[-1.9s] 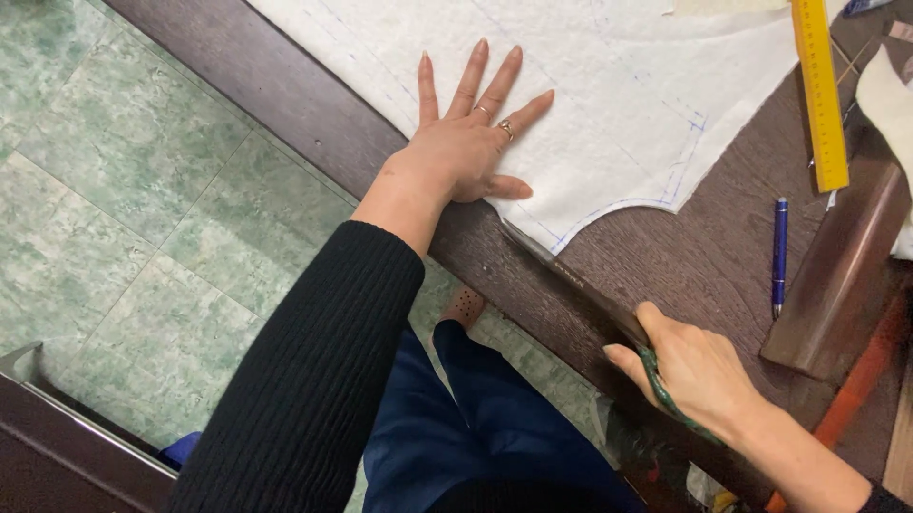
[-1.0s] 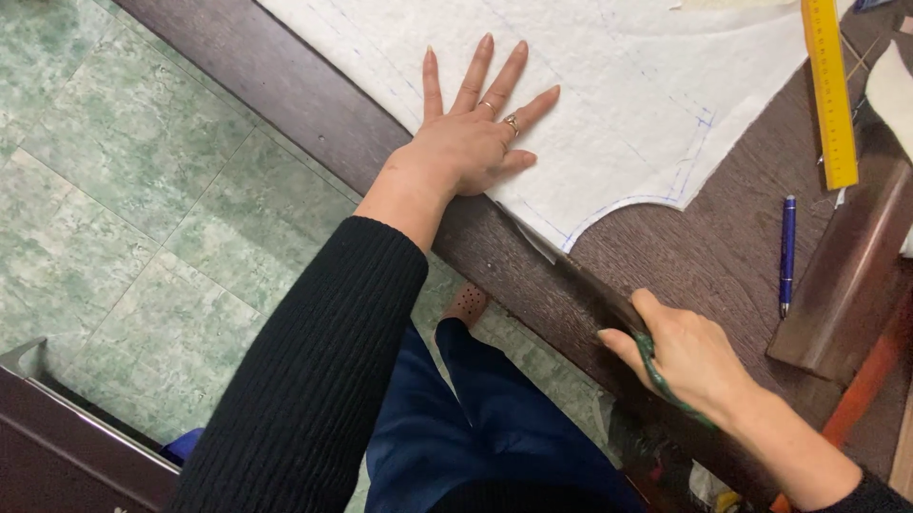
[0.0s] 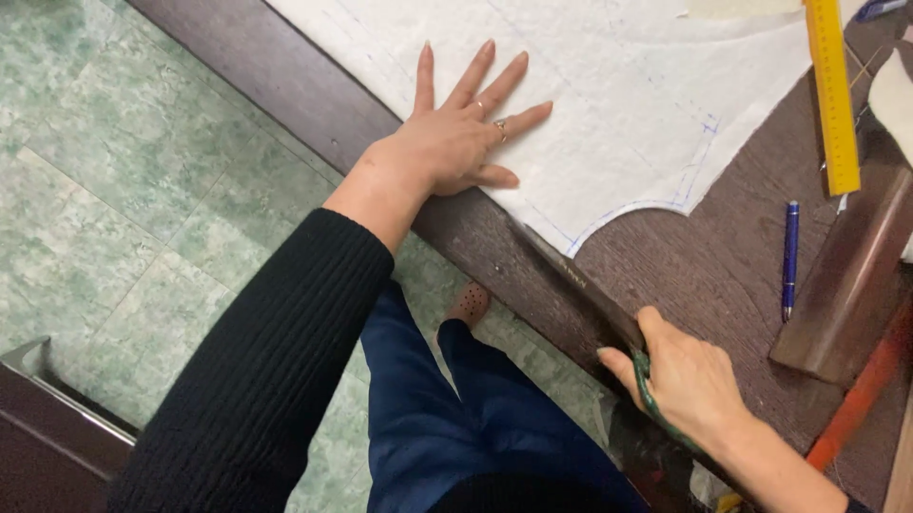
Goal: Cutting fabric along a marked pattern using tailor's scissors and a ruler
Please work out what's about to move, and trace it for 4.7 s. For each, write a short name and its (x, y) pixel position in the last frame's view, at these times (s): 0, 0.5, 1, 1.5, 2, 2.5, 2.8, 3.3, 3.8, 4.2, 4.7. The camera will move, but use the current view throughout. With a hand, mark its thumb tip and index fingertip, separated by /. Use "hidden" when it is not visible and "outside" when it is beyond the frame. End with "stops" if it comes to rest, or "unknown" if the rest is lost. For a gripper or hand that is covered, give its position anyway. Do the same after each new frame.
green-handled tailor's scissors: (616, 322) (610, 317) (615, 318) (614, 316) (604, 310) (612, 315) (598, 301) (595, 298) (598, 303) (597, 311) (589, 298)
left hand: (510, 185)/(551, 106) (511, 182)/(551, 106) (511, 182)/(551, 106) (510, 182)/(550, 106) (511, 183)/(551, 105) (517, 161)/(551, 105) (504, 153)/(549, 108) (505, 152)/(550, 106) (507, 154)/(550, 106) (507, 113)/(544, 62) (497, 142)/(540, 67)
right hand: (602, 353)/(650, 346) (601, 346)/(644, 340) (609, 340)/(646, 343) (608, 343)/(649, 345) (596, 337)/(639, 335) (609, 343)/(645, 343) (587, 329)/(631, 330) (588, 322)/(625, 326) (590, 335)/(630, 332) (587, 344)/(626, 338) (580, 322)/(600, 319)

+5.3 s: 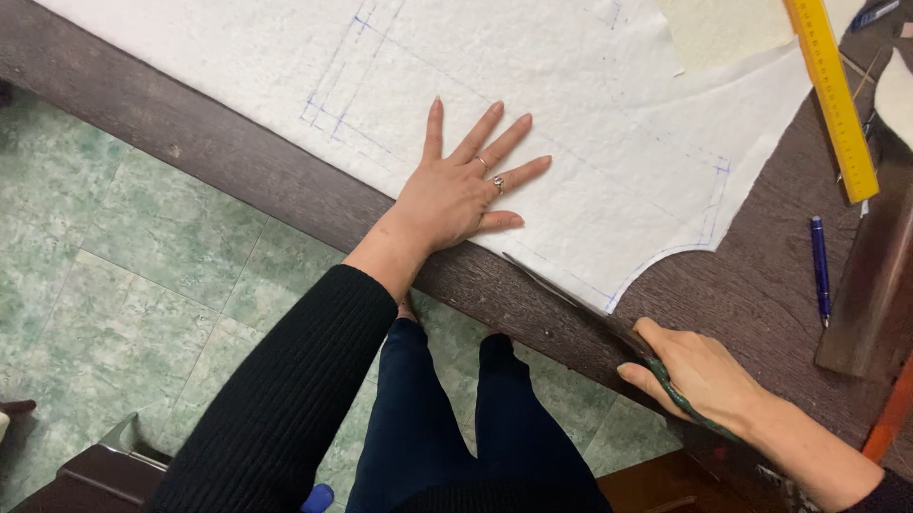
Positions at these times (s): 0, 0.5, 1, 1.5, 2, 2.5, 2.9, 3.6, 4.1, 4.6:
green-handled tailor's scissors: (628, 339) (627, 339) (625, 337) (619, 332) (616, 327) (607, 323) (608, 322) (596, 312) (585, 305) (577, 301)
left hand: (524, 227)/(553, 157) (525, 227)/(553, 158) (525, 225)/(554, 157) (525, 228)/(554, 158) (528, 221)/(553, 159) (527, 221)/(552, 159) (527, 219)/(552, 159) (470, 175)/(478, 102) stops
right hand: (620, 369)/(655, 360) (620, 358)/(652, 357) (621, 360)/(649, 359) (613, 349)/(643, 352) (611, 341)/(628, 353) (600, 333)/(620, 351) (598, 329)/(624, 354) (591, 331)/(605, 339) (582, 325)/(598, 340) (566, 325)/(590, 334)

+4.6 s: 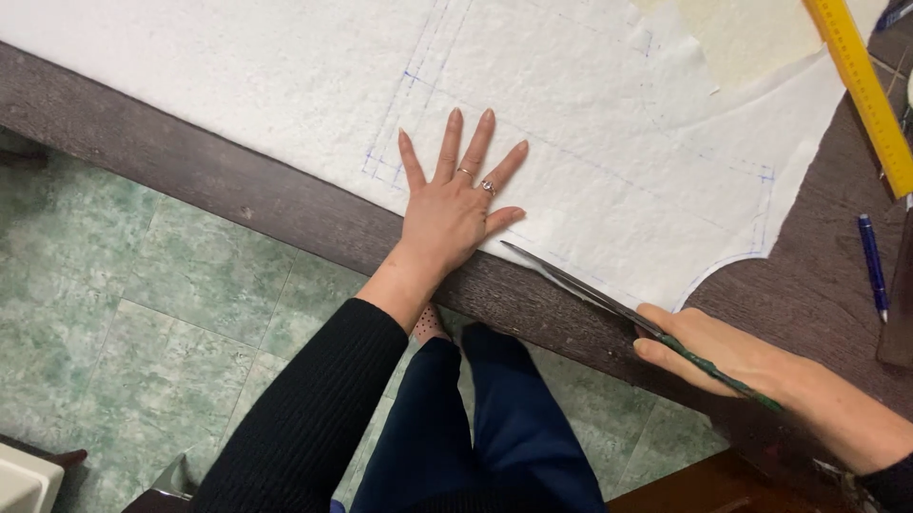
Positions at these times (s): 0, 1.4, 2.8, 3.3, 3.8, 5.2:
green-handled tailor's scissors: (639, 322) (627, 308) (631, 316) (642, 325) (623, 308) (610, 293)
left hand: (526, 214)/(527, 142) (522, 200)/(529, 139) (486, 208)/(479, 130) (552, 224)/(577, 158) (443, 226)/(447, 214) (429, 238)/(429, 205)
right hand: (633, 347)/(656, 353) (615, 322)/(652, 343) (628, 340)/(649, 349) (637, 350)/(653, 355) (613, 325)/(637, 337) (601, 308)/(620, 328)

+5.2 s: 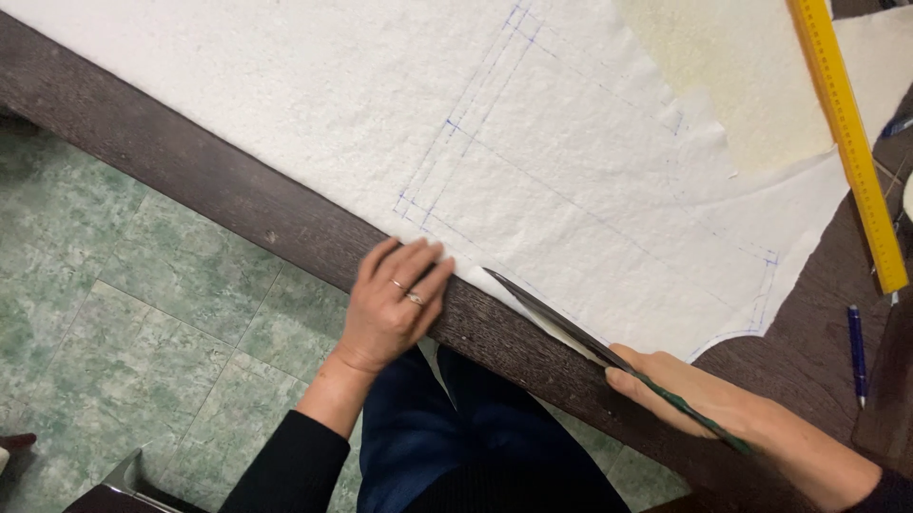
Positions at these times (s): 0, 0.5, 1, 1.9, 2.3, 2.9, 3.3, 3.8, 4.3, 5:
green-handled tailor's scissors: (613, 359) (592, 341) (586, 337) (567, 318) (567, 317) (574, 319) (549, 301) (544, 300) (537, 294) (530, 292)
left hand: (446, 287)/(453, 258) (420, 258)/(424, 245) (417, 260)/(423, 246) (412, 256)/(413, 242) (410, 253)/(412, 242) (379, 221)/(383, 215) (379, 220)/(383, 214) (376, 218)/(380, 213) (378, 219)/(377, 215) (379, 221)/(373, 218)
right hand: (605, 374)/(620, 394) (579, 352)/(598, 370) (576, 348)/(606, 368) (556, 320)/(580, 350) (558, 319)/(576, 351) (560, 321)/(567, 340) (530, 303)/(546, 331) (533, 303)/(544, 335) (522, 297)/(546, 328) (515, 294)/(545, 329)

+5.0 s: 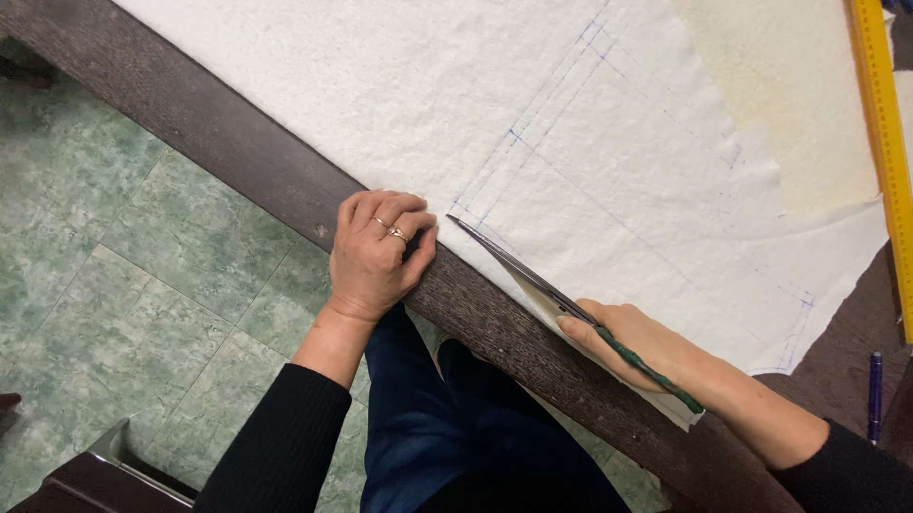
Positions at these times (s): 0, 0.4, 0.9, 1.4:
green-handled tailor's scissors: (576, 312) (580, 315) (692, 354) (731, 366)
left hand: (435, 226)/(430, 223) (435, 225)/(432, 223) (500, 219)/(494, 163) (610, 306)/(621, 226)
right hand: (563, 314)/(587, 350) (568, 317)/(589, 350) (670, 372)/(690, 379) (711, 391)/(742, 385)

